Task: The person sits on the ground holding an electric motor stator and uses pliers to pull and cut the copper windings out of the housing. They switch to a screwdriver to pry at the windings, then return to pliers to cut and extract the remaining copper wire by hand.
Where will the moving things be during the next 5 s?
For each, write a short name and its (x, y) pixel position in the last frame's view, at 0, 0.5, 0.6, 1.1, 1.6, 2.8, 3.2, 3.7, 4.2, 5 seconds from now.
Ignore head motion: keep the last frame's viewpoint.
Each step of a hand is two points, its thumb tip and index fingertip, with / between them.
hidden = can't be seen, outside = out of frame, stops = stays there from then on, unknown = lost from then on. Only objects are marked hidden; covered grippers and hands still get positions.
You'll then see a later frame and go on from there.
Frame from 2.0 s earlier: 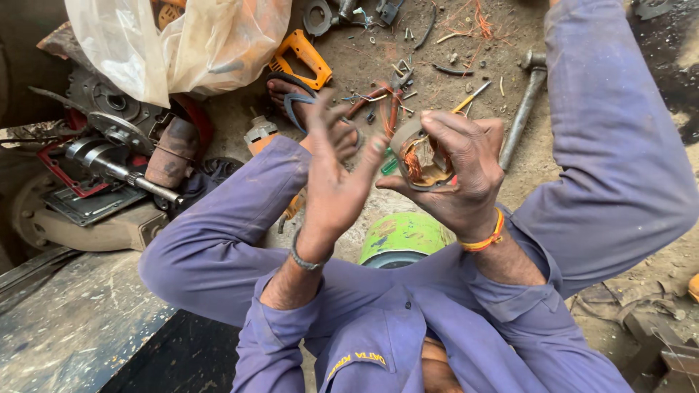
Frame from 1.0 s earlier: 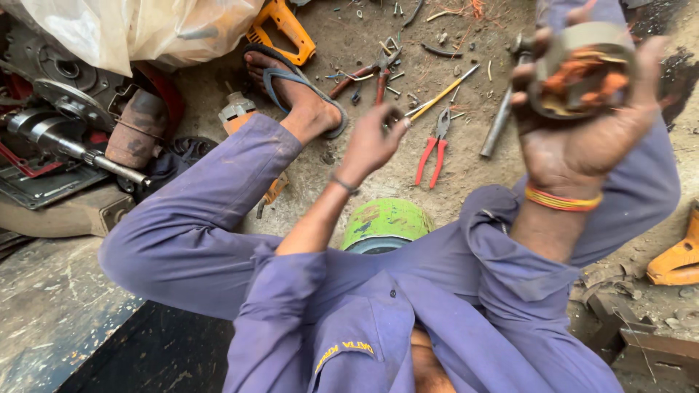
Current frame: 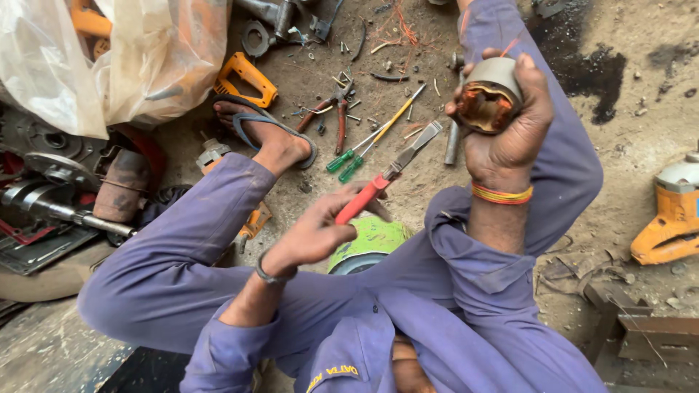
steel motor stator with copper windings: (489, 96) (466, 102) (464, 103) (458, 79) (463, 91) (437, 81) (437, 105) (433, 110) (446, 109) (432, 131)
bright red-handled combination pliers: (384, 181) (382, 154) (382, 153) (402, 163) (420, 177) (389, 157) (369, 175) (394, 173) (400, 170) (372, 205)
left hand: (350, 234)/(384, 213) (353, 204)/(374, 163) (350, 202)/(370, 162) (412, 204)/(401, 203) (417, 225)/(412, 218) (390, 193)/(386, 174) (360, 232)/(359, 217) (399, 228)/(398, 213) (401, 217)/(404, 198) (373, 228)/(374, 222)
right hand: (533, 59)/(490, 52) (502, 62)/(476, 59) (494, 62)/(470, 61) (524, 69)/(469, 39) (487, 63)/(458, 44) (470, 62)/(418, 64) (442, 163)/(407, 50) (463, 90)/(443, 79) (474, 91)/(451, 76) (403, 180)/(405, 87)

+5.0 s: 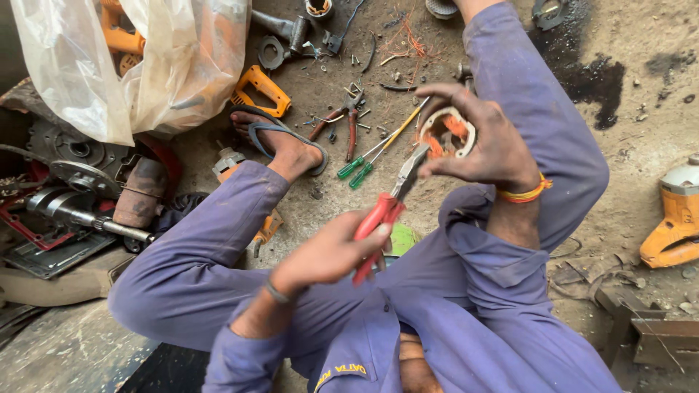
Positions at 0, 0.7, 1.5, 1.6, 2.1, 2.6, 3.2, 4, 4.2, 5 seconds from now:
steel motor stator with copper windings: (447, 134) (447, 130) (459, 117) (469, 126) (478, 83) (570, 76) (542, 91) (507, 93) (506, 91) (481, 87)
bright red-handled combination pliers: (390, 205) (370, 185) (410, 198) (412, 215) (402, 211) (378, 194) (433, 185) (461, 169) (458, 166) (436, 175)
left hand: (389, 228)/(389, 223) (342, 204)/(351, 177) (411, 261)/(421, 227) (405, 278)/(429, 248) (390, 249)/(385, 214) (378, 223)/(374, 218) (421, 248)/(432, 197) (452, 232)/(459, 188) (461, 219)/(459, 198) (431, 223)/(426, 197)
right hand: (419, 181)/(420, 94) (494, 112)/(413, 117) (494, 111)/(456, 89) (508, 125)/(462, 92) (521, 57)/(514, 37) (633, 62)/(566, 48) (600, 86)/(532, 43) (569, 78)/(484, 66) (563, 78)/(483, 66) (504, 64)/(500, 33)

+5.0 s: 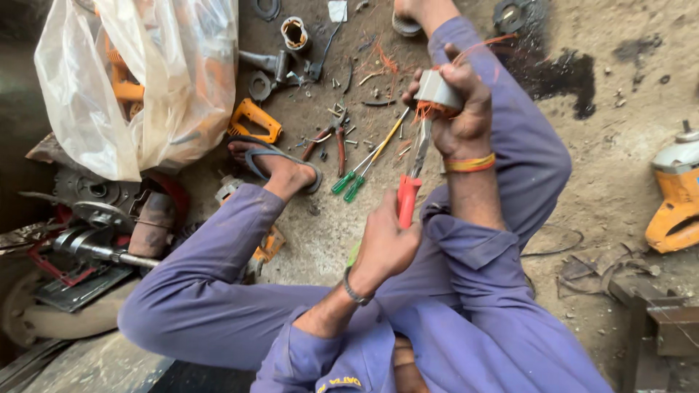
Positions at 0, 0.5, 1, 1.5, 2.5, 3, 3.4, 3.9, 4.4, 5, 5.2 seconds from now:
steel motor stator with copper windings: (439, 93) (443, 91) (458, 85) (436, 69) (413, 63) (495, 2) outside outside (455, 46) (421, 85) (425, 85)
bright red-handled combination pliers: (412, 178) (415, 184) (416, 167) (413, 142) (397, 141) (483, 68) (488, 71) (379, 182) (394, 176) (387, 149) (392, 150)
left hand: (412, 224)/(405, 199) (415, 242)/(430, 199) (421, 210)/(415, 184) (398, 178)/(392, 148) (401, 182)/(393, 158) (480, 119)/(455, 90) (499, 123)/(486, 119) (384, 206)/(374, 198) (384, 217)/(376, 167) (371, 182)/(366, 144) (389, 169)/(376, 152)
right hand: (453, 70)/(449, 44) (465, 74)/(427, 44) (506, 88)/(454, 30) (448, 41)/(434, 44) (418, 42)/(407, 42) outside outside outside (498, 10)/(427, 25) (435, 50)/(396, 76) (434, 53)/(396, 70)

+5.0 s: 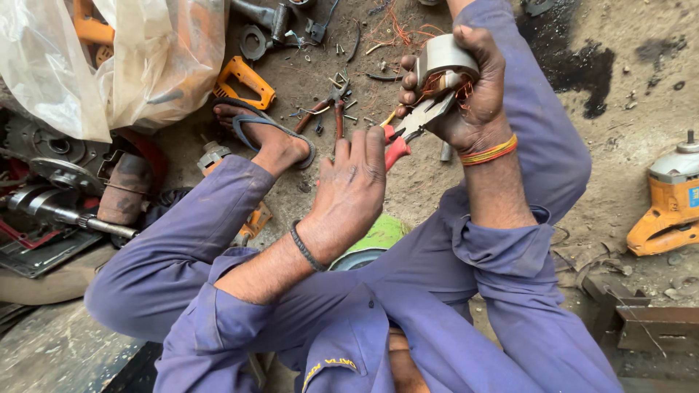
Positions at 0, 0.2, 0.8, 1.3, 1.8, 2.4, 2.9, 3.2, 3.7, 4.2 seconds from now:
steel motor stator with copper windings: (446, 68) (449, 67) (463, 61) (475, 43) (430, 47) (350, 113) (322, 132) (349, 142) (355, 149) (336, 160)
bright red-handled combination pliers: (398, 136) (402, 137) (425, 151) (374, 157) (356, 138) (319, 119) (291, 128) (319, 129) (325, 133) (313, 137)
left hand: (375, 170)/(374, 128) (396, 158)/(384, 137) (419, 193)/(413, 170) (379, 192)/(378, 178) (367, 161)/(369, 140) (364, 123)/(357, 106) (360, 119)/(353, 103) (366, 121)/(359, 105) (363, 131)/(358, 114) (356, 123)/(352, 107)
right hand: (469, 28)/(417, 53) (467, 31)/(418, 45) (484, 28)/(462, 12) (517, 1)/(457, 17) outside/(408, 6) (334, 87)/(340, 80) (329, 149)/(319, 134) (349, 144)/(345, 131) (347, 145)/(352, 136) (342, 151)/(344, 145)

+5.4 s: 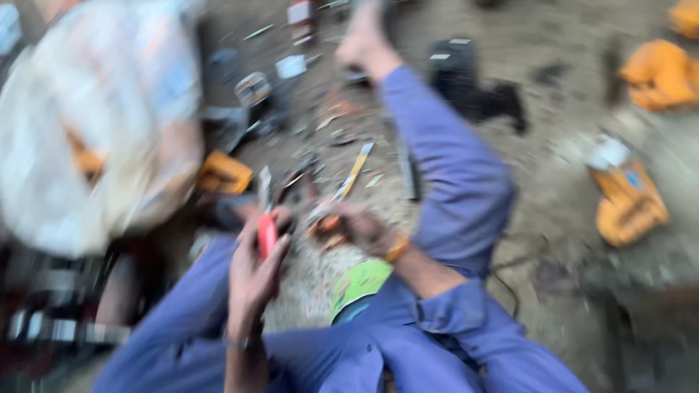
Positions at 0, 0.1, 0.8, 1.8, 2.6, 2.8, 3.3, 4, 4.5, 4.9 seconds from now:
steel motor stator with copper windings: (327, 226) (346, 193) (350, 160) (367, 161) (377, 152) (371, 152) (385, 154) (381, 161) (433, 132) (395, 134)
bright red-handled combination pliers: (266, 222) (272, 225) (312, 209) (331, 217) (97, 288) (190, 228) (340, 205) (343, 211) (238, 187) (356, 187)
left hand: (286, 245)/(277, 222) (294, 249)/(294, 232) (319, 203)/(317, 198) (344, 240)/(340, 221) (114, 269)/(117, 263) (215, 238)/(220, 230) (335, 238)/(335, 207) (346, 235)/(337, 216) (272, 183)/(259, 184) (365, 178)/(371, 183)
right hand: (328, 203)/(309, 211) (366, 175)/(337, 174) (368, 148)/(344, 139) (384, 143)/(354, 141) (386, 123)/(359, 141) (390, 125)/(361, 143) (405, 126)/(370, 144) (400, 137)/(369, 149) (446, 117)/(426, 131) (409, 119)/(389, 130)

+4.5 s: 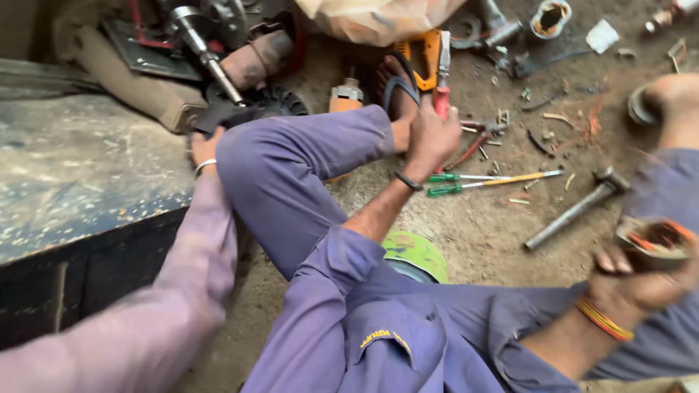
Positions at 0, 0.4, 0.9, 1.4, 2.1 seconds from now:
steel motor stator with copper windings: (655, 245) (619, 205) (617, 205) (645, 215) (621, 211)
bright red-handled combination pliers: (442, 87) (507, 194) (509, 200) (500, 186) (513, 172)
left hand: (470, 118)/(456, 104) (523, 198)/(519, 204) (487, 214)/(520, 184) (513, 199)/(510, 169) (549, 240)/(523, 247)
right hand: (692, 250)/(650, 236) (656, 213)/(619, 196) (674, 215)/(623, 171) (664, 222)/(675, 182) (675, 216)/(615, 181)

